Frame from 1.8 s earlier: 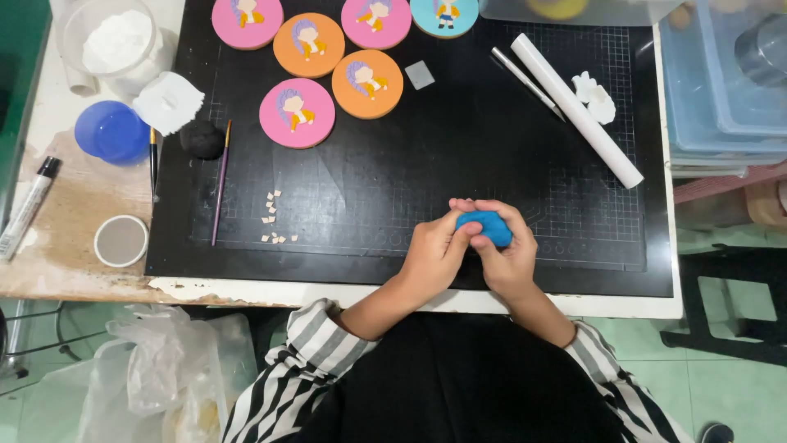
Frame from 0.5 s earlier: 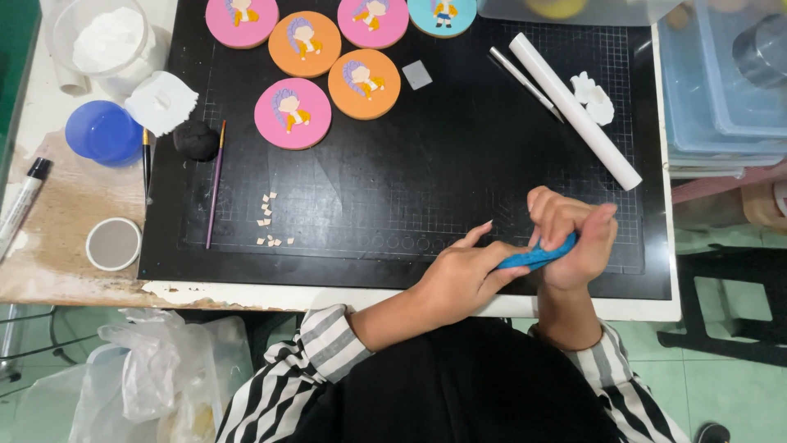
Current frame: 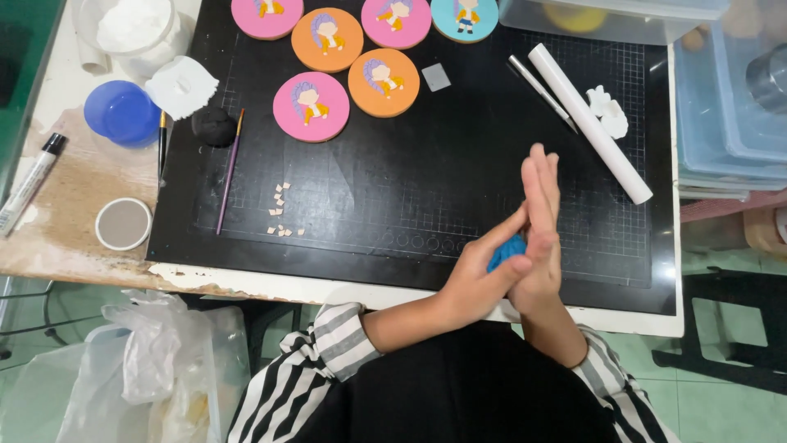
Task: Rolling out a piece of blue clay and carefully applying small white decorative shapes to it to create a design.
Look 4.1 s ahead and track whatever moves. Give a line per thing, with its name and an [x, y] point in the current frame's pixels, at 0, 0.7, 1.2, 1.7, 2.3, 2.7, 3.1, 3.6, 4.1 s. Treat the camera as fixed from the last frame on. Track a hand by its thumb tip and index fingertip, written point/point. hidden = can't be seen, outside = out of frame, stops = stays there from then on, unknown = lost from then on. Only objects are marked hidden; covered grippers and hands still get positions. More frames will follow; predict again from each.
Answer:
blue clay: [508, 253] [509, 274] [489, 272] [478, 268] [483, 280] [507, 266] [460, 276] [421, 254] [342, 203]
pink disc with figure: [396, 18] [396, 18] [396, 18] [396, 18] [396, 18] [396, 18] [396, 18] [396, 18] [407, 4]
left hand: [533, 259]/[527, 202] [536, 277]/[542, 209] [523, 309]/[475, 167] [474, 289]/[408, 172] [438, 282]/[428, 167] [483, 308]/[466, 196] [386, 246]/[351, 167] [338, 223]/[327, 161] [278, 179]/[319, 181]
right hand: [549, 235]/[531, 160] [591, 270]/[588, 173] [525, 340]/[506, 234] [467, 287]/[481, 220] [519, 309]/[480, 188] [586, 240]/[577, 131] [484, 315]/[467, 227] [485, 177]/[471, 99] [387, 126]/[380, 71]

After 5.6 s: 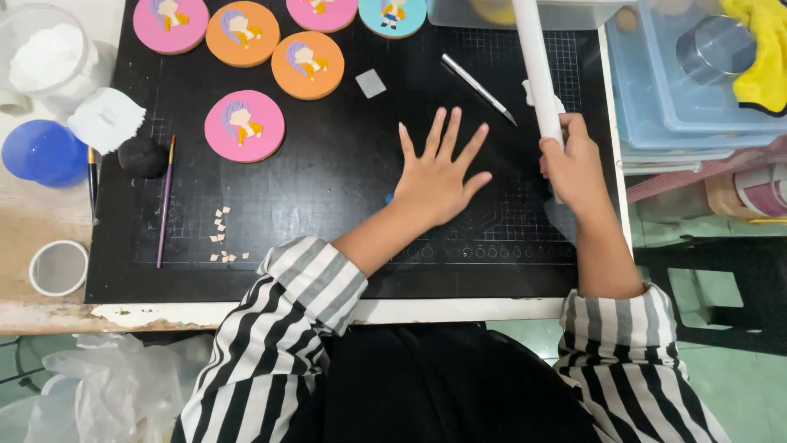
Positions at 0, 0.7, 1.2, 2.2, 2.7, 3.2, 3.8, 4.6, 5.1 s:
blue clay: [396, 196] [407, 171] [415, 154] [417, 182] [419, 181] stops
white rolling pin: [541, 86] [554, 86] [561, 81] [472, 115] [442, 177] [427, 179] [423, 183] [419, 188] [426, 198]
left hand: [490, 173]/[486, 126] [500, 172]/[505, 119] [464, 88]/[478, 38] [396, 195]/[397, 172] [407, 175]/[406, 148] [387, 160]/[398, 123] [392, 154]/[399, 114] [395, 166]/[393, 127] [420, 164]/[422, 161]
right hand: [548, 140]/[548, 129] [556, 137]/[558, 120] [559, 135]/[560, 119] [524, 130]/[506, 176] [490, 162]/[508, 203] [478, 170]/[488, 192] [478, 175]/[487, 176] [466, 185]/[483, 181] [469, 210]/[470, 188]

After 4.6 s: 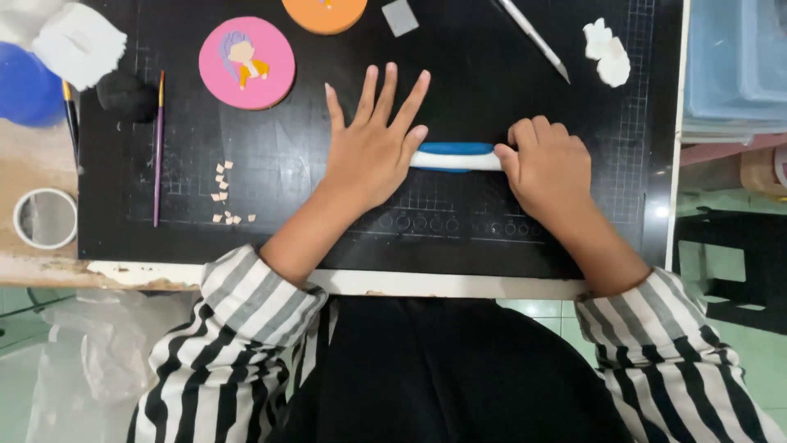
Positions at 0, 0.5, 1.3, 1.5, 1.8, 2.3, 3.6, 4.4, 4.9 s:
blue clay: [454, 151] [454, 141] [446, 123] [446, 123] [446, 123] [446, 123] [434, 82] [436, 141] [440, 133]
white rolling pin: [457, 160] [457, 167] [454, 145] [456, 129] [458, 114] [459, 90] [591, 56] [473, 106] [448, 164]
left hand: [423, 126]/[425, 76] [451, 123]/[453, 119] [412, 116]/[402, 69] [412, 90]/[407, 36] [413, 59]/outside [431, 23]/[426, 14] [422, 104]/[429, 119] [436, 171]/[442, 164] [426, 168]/[413, 110]
right hand: [498, 149]/[518, 146] [500, 179]/[504, 154] [501, 143]/[491, 126] [510, 114]/[510, 95] [514, 82]/[514, 85] [495, 66]/[509, 68] [625, 128]/[638, 95] [524, 142]/[526, 110] [488, 180]/[487, 154]

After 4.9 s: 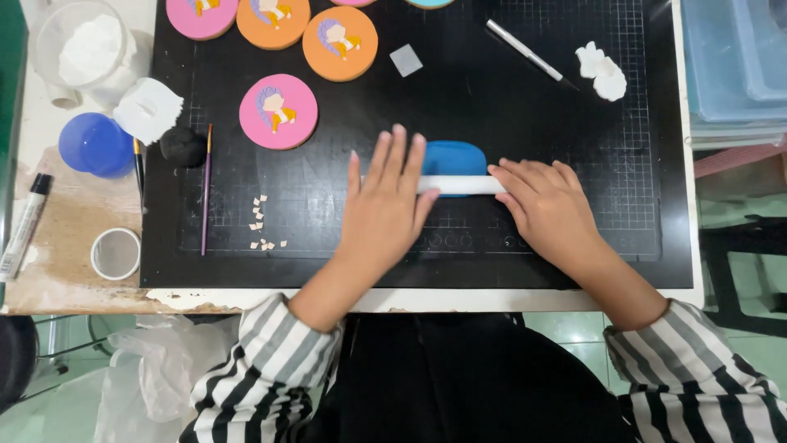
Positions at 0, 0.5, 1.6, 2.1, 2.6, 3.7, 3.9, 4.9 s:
white rolling pin: [457, 185] [465, 158] [461, 150] [450, 138] [456, 129] [468, 113] [465, 125] [457, 187]
left hand: [436, 189]/[420, 139] [424, 123]/[411, 74] [422, 145]/[410, 113] [403, 93]/[388, 45] [422, 105]/[415, 82] unknown
right hand: [497, 196]/[494, 173] [511, 132]/[509, 127] [501, 162]/[494, 136] [483, 103]/[488, 99] [488, 130]/[484, 103] [497, 75]/[491, 34] [504, 130]/[498, 96] [499, 200]/[490, 174]

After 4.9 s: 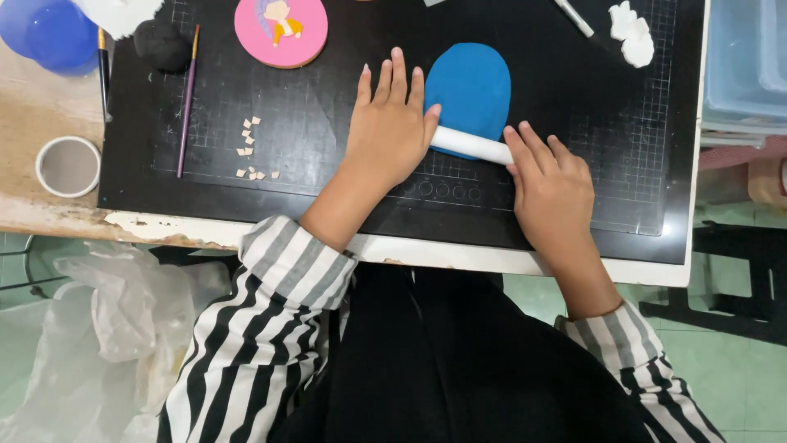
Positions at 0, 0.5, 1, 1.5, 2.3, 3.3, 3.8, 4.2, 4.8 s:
white rolling pin: [470, 145] [479, 94] [464, 79] [449, 154] [470, 72] [469, 90] [463, 69] [454, 138] [519, 121]
left hand: [437, 112]/[418, 71] [445, 91]/[438, 32] unknown
right hand: [513, 162]/[508, 134] [540, 126]/[525, 93] [515, 32]/outside [501, 175]/[483, 146] [518, 35]/outside [548, 114]/[535, 88] [502, 19]/outside [481, 151]/[486, 110] [583, 177]/[584, 142]

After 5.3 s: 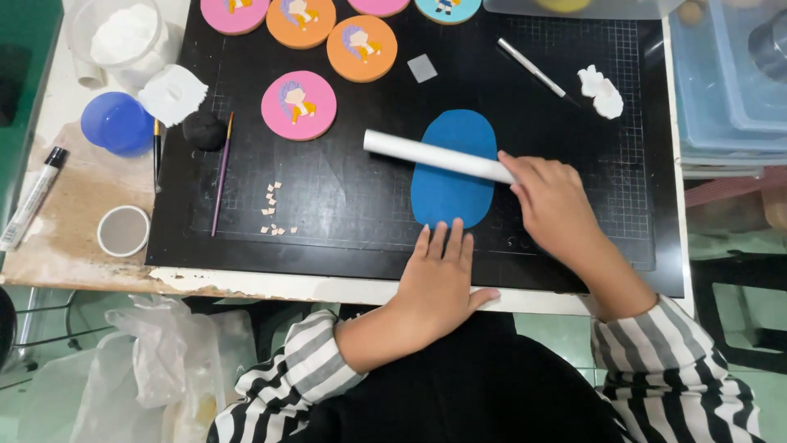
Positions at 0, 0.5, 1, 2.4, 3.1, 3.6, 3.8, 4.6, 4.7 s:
blue clay: [454, 171] [454, 171] [454, 171] [453, 191] [483, 185] [469, 180] stops
white rolling pin: [453, 161] [466, 181] [460, 120] [524, 82] stops
white clay scrap: [601, 92] [601, 92] [601, 92] [601, 92] [601, 92] [601, 92] [601, 92] [596, 64] [622, 42]
left hand: [501, 294]/[471, 241] [443, 169]/[417, 124] unknown
right hand: [514, 189]/[502, 160] [500, 164]/[520, 128] [490, 103]/[489, 76] [477, 160]/[464, 143] [542, 172]/[538, 156] [542, 180]/[552, 143] [483, 221]/[493, 173] [609, 66]/[614, 67] [632, 44]/[636, 40]

